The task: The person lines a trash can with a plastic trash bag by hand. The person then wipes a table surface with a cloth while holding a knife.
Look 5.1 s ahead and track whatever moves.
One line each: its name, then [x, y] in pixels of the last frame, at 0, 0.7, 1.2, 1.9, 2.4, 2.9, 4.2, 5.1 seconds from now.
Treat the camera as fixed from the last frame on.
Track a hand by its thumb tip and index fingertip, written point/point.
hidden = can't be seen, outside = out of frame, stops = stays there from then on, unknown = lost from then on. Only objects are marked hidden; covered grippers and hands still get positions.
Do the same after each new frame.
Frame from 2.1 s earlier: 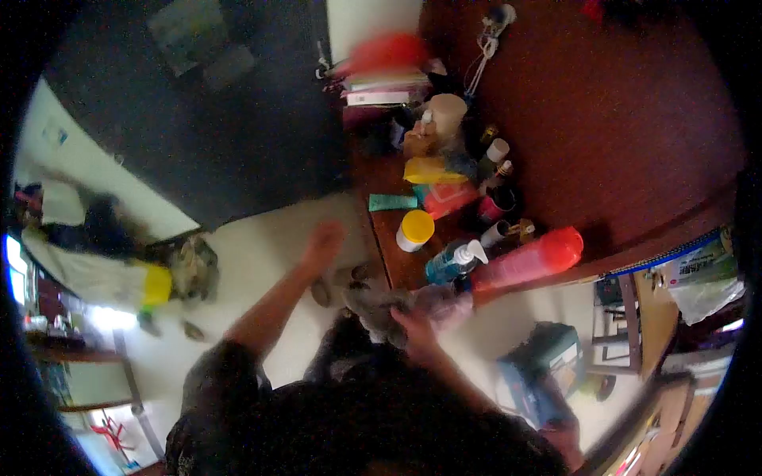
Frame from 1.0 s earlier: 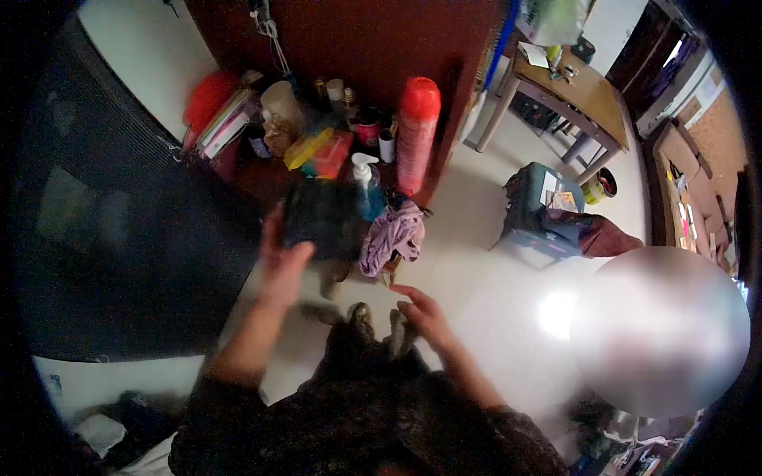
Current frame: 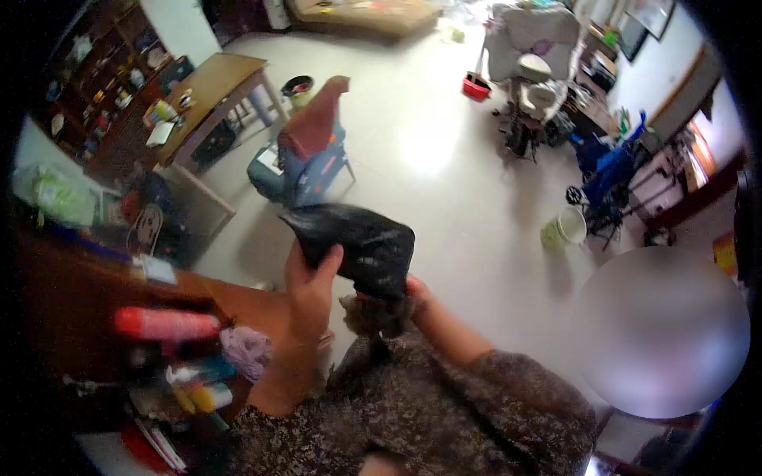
roll of black trash bags: [379, 252] [401, 258] [226, 163] [480, 266] [480, 266] [480, 266] [480, 266] [517, 258]
grey-brown cloth: [375, 314] [392, 320] [431, 291] [504, 332] [508, 324] [495, 326] [501, 328] [520, 282]
left hand: [339, 245]/[329, 223] [387, 110]/[409, 85] [284, 197]/[262, 166] [335, 283]/[334, 275] [335, 265]/[339, 253] [314, 250]/[316, 238] [475, 273]/[481, 269] [524, 264]/[521, 236]
right hand: [383, 271]/[352, 271] [475, 292]/[411, 251] [442, 251]/[414, 257] [517, 299]/[507, 301] [517, 295]/[510, 297] [500, 299]/[496, 303] [504, 321]/[504, 323] [526, 271]/[519, 275]

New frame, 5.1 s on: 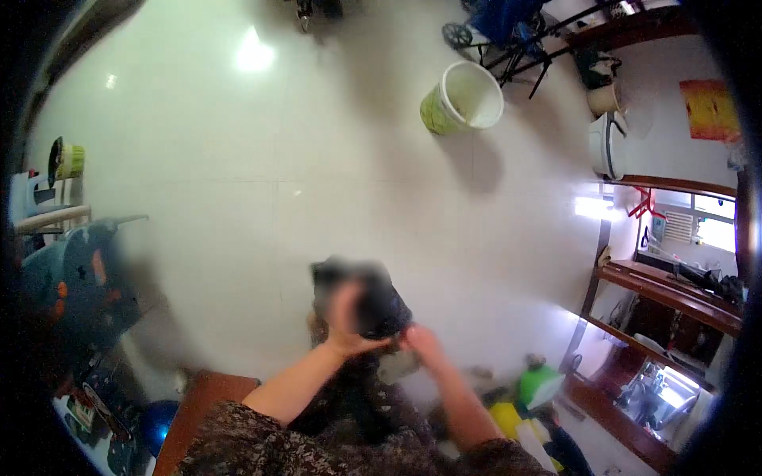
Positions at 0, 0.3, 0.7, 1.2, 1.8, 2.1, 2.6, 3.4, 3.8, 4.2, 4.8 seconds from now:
roll of black trash bags: [376, 305] [409, 324] [297, 326] [68, 324] hidden hidden hidden [97, 244] [172, 242] [128, 249] [86, 247]
grey-brown cloth: [399, 363] [433, 408] outside hidden hidden hidden hidden hidden hidden hidden hidden
left hand: [394, 333]/[358, 287] [427, 392]/[354, 343] unknown
right hand: [405, 331]/[397, 327] [462, 375]/[423, 337] unknown

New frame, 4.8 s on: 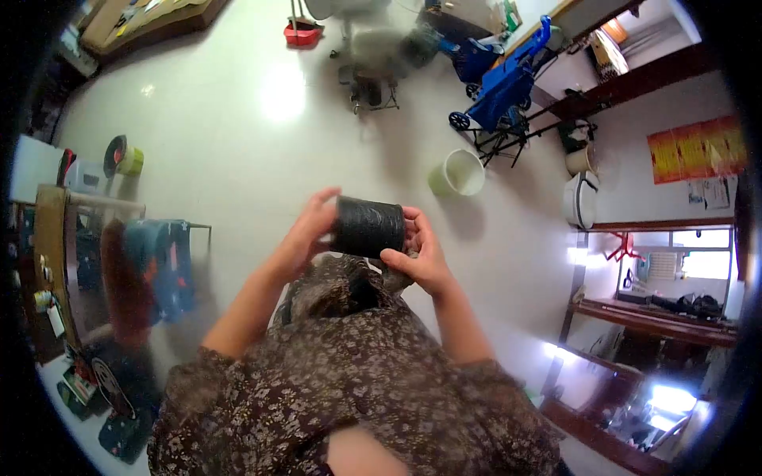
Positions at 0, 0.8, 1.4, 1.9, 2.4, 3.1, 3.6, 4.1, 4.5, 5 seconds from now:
roll of black trash bags: [369, 227] [373, 224] [342, 205] [351, 210] [344, 222] [335, 226] [337, 227] [339, 233] [336, 211] [349, 218]
grey-brown cloth: [399, 274] [389, 278] [369, 272] [363, 267] [368, 276] [374, 281] [362, 275] [362, 279] [364, 279] [372, 283]
left hand: [338, 214]/[336, 192] [348, 247]/[332, 186] [313, 240]/[305, 147] [316, 218]/[325, 174] [322, 260]/[317, 181] [315, 258]/[302, 176] [312, 229]/[311, 190] [311, 222]/[312, 191] [333, 250]/[304, 179] [353, 278]/[362, 252]
right hand: [384, 252]/[393, 214] [406, 249]/[402, 202] [392, 214]/[371, 202] [366, 244]/[379, 182] [388, 215]/[368, 198] [370, 221]/[355, 215] [358, 246]/[365, 203] [355, 248]/[361, 205] [395, 206]/[358, 217] [382, 206]/[357, 204]

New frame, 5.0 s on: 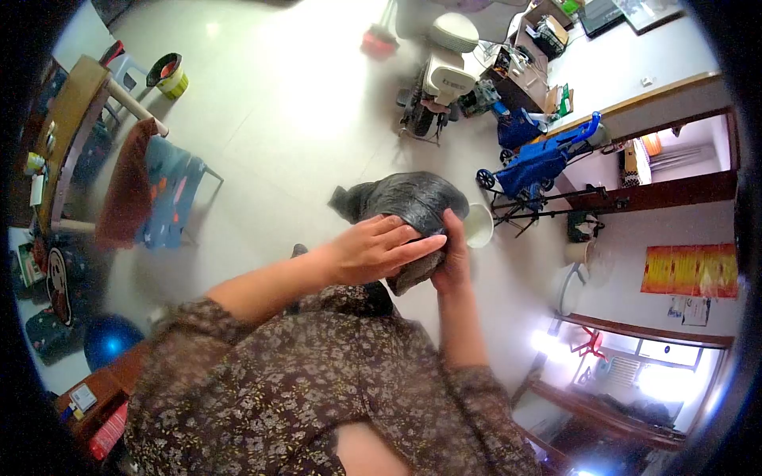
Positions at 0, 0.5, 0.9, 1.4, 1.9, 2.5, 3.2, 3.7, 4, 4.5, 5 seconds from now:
roll of black trash bags: [423, 208] [456, 240] [455, 250] [457, 242] [461, 269] [432, 343] [377, 216] [305, 267] [278, 321] [219, 436] [210, 473]
black plastic trash bag: hidden hidden [344, 243] [329, 229] [330, 234] [324, 223] [247, 206] [331, 310] [324, 340] [260, 431] [238, 462]
grey-brown cloth: [414, 274] [428, 289] [425, 293] [419, 284] [393, 277] [350, 316] [372, 261] [330, 314] [310, 339] [283, 371] [215, 412]
left hand: [402, 262]/[434, 237] [400, 223]/[410, 204] [375, 228]/[378, 226] [364, 223]/[364, 212] [354, 231]/[349, 224] [318, 212]/[313, 217] [232, 196]/[252, 213] [313, 292]/[295, 267] [284, 345]/[269, 323] [220, 444]/[225, 433] [206, 475]/[218, 470]
right hand: [454, 209]/[424, 202] [484, 236]/[452, 216] [487, 247]/[452, 222] [490, 243]/[455, 212] [493, 287]/[451, 239] [460, 360]/[398, 311] [397, 209]/[375, 204] [314, 271]/[306, 254] [285, 332]/[271, 308] [236, 360]/[239, 351] [182, 402]/[187, 396]

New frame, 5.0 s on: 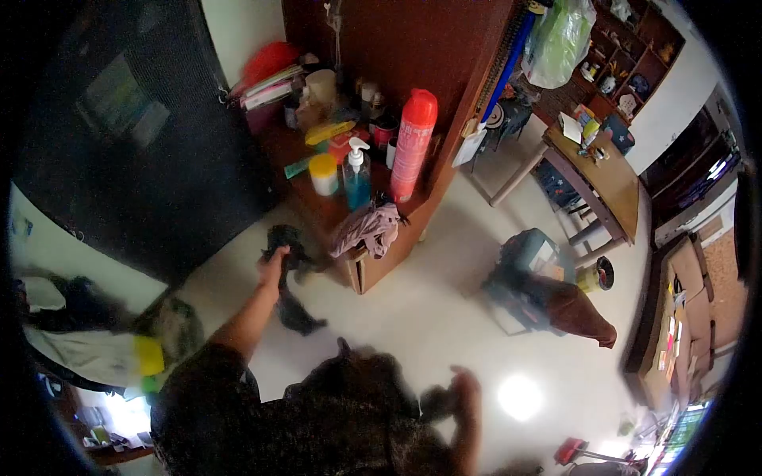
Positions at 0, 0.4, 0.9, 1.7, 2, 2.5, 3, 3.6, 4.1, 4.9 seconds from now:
roll of black trash bags: [283, 245] [259, 175] [286, 134] [339, 148] hidden hidden hidden hidden hidden hidden
black plastic trash bag: [295, 313] [278, 243] [284, 185] [326, 179] [505, 351] [560, 438] [603, 426] [610, 434] [600, 449] [574, 461]
grey-brown cloth: [437, 403] [463, 357] [428, 325] [450, 374] [479, 425] [487, 462] [497, 470] [505, 475] outside [550, 471]
left hand: [289, 249]/[280, 256] [272, 182]/[248, 182] [295, 145]/[273, 137] [312, 158]/[315, 144] [510, 369]/[523, 350] [597, 430]/[597, 433] [649, 416]/[645, 423] [660, 410]/[657, 413] [650, 429]/[650, 427] [575, 459]/[574, 456]
right hand: [460, 370]/[454, 368] [475, 322]/[469, 324] [459, 296]/[450, 300] [477, 350]/[469, 348] [505, 397]/[502, 391] [509, 445]/[516, 435] [532, 422]/[531, 422] [523, 463]/[517, 465] outside [572, 464]/[564, 456]

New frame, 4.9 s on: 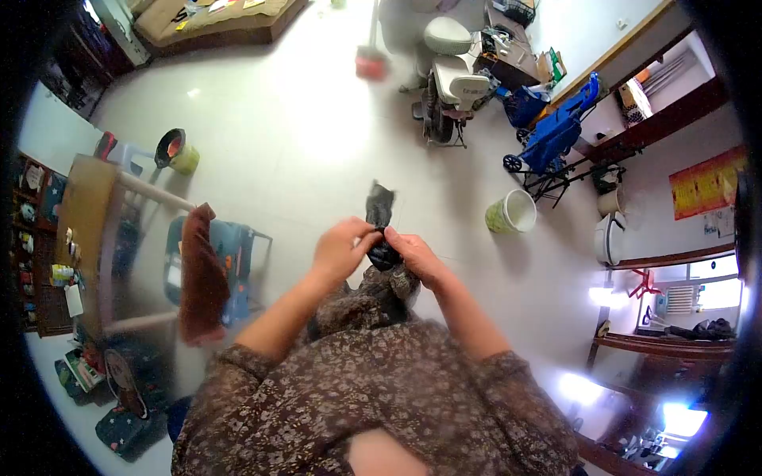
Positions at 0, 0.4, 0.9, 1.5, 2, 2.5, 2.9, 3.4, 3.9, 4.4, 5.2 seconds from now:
black plastic trash bag: [381, 226] [355, 220] [348, 225] [341, 232] [336, 227] [333, 216] [368, 218] [366, 228] [361, 212] [355, 198] [420, 221]
grey-brown cloth: [405, 281] [396, 278] [391, 271] [419, 267] [420, 276] [417, 279] [390, 281] [413, 280] [431, 251] [414, 254] [487, 254]
left hand: [377, 237]/[372, 231] [331, 202]/[344, 205] [308, 206]/[317, 211] [270, 207]/[268, 218] [281, 203]/[279, 204] [284, 198]/[292, 197] [338, 206]/[337, 201] [350, 213]/[349, 201] [284, 197]/[287, 192] [297, 188]/[311, 184] [350, 205]/[343, 191]
right hand: [387, 232]/[376, 248] [375, 237]/[379, 251] [380, 227]/[378, 241] [417, 217]/[409, 226] [407, 228]/[407, 250] [394, 232]/[407, 238] [359, 249]/[386, 216] [380, 241]/[401, 209] [433, 218]/[434, 215] [428, 214]/[427, 217] [498, 236]/[503, 231]

